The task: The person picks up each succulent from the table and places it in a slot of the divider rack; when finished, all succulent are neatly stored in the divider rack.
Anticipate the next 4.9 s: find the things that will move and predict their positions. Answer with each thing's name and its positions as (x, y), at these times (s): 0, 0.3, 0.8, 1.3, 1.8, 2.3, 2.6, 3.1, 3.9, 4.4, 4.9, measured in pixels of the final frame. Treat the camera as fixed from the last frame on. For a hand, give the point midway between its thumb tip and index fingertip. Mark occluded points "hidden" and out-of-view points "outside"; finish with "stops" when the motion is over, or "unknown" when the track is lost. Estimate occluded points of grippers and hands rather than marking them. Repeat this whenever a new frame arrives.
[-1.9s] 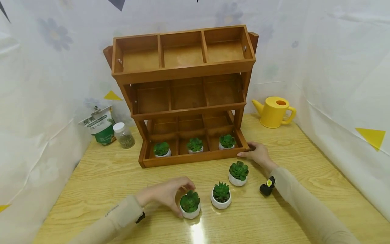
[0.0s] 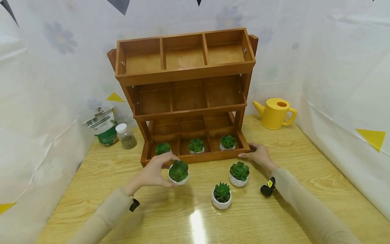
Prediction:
broad-leaved succulent in white pot: (179, 173) (169, 151) (161, 129) (154, 113) (152, 104) (149, 101) (151, 102) stops
left hand: (181, 174) (171, 154) (163, 131) (157, 115) (155, 104) (152, 100) (154, 102) (154, 103) (156, 105) (155, 104) (153, 102)

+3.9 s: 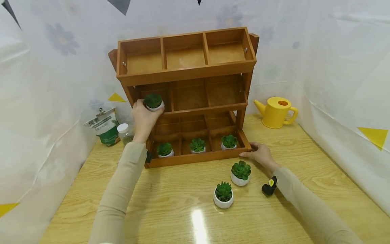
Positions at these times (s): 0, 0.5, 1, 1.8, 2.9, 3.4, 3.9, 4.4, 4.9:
spiky succulent in white pot: (224, 195) (224, 195) (224, 195) (224, 195) (224, 194) (224, 194) (223, 194) (221, 191) (214, 171)
left hand: (157, 104) (156, 104) (154, 102) (196, 133) (229, 193) (229, 195) (229, 196) (226, 190) (218, 172)

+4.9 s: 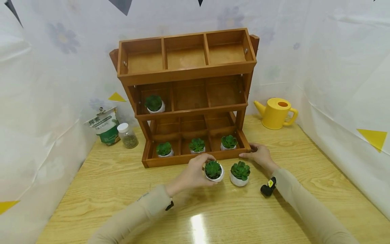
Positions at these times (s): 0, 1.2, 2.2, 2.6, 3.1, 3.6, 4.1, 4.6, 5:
spiky succulent in white pot: (213, 171) (193, 109) (189, 101) stops
left hand: (218, 172) (198, 108) (193, 100) stops

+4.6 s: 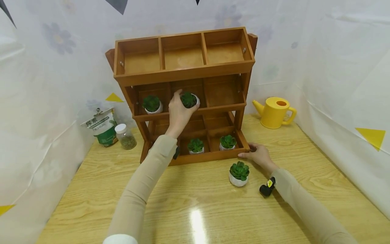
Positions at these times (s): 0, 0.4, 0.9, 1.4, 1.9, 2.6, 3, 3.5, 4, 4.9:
left hand: (192, 96) (192, 97) (193, 97) (193, 97) (192, 98) (191, 99) (189, 103) (217, 131) (240, 165) (240, 174)

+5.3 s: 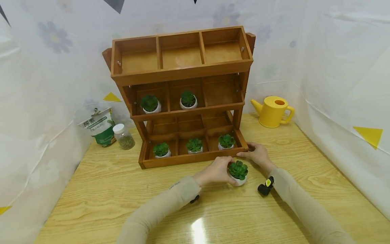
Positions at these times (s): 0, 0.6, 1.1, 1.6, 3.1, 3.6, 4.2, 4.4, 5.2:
bushy succulent in white pot: (238, 173) (238, 173) (238, 173) (236, 164) (221, 130) (220, 120) (222, 101) (223, 99) (226, 94)
left hand: (239, 174) (241, 174) (241, 174) (240, 167) (224, 130) (222, 120) (223, 101) (225, 99) (228, 94)

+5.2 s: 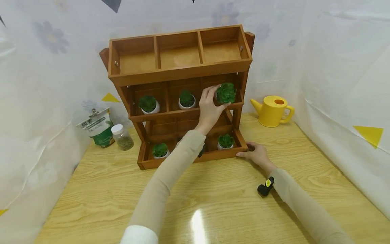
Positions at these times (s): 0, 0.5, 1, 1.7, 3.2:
left hand: (227, 93) (227, 94) (228, 95) (227, 97) (222, 102)

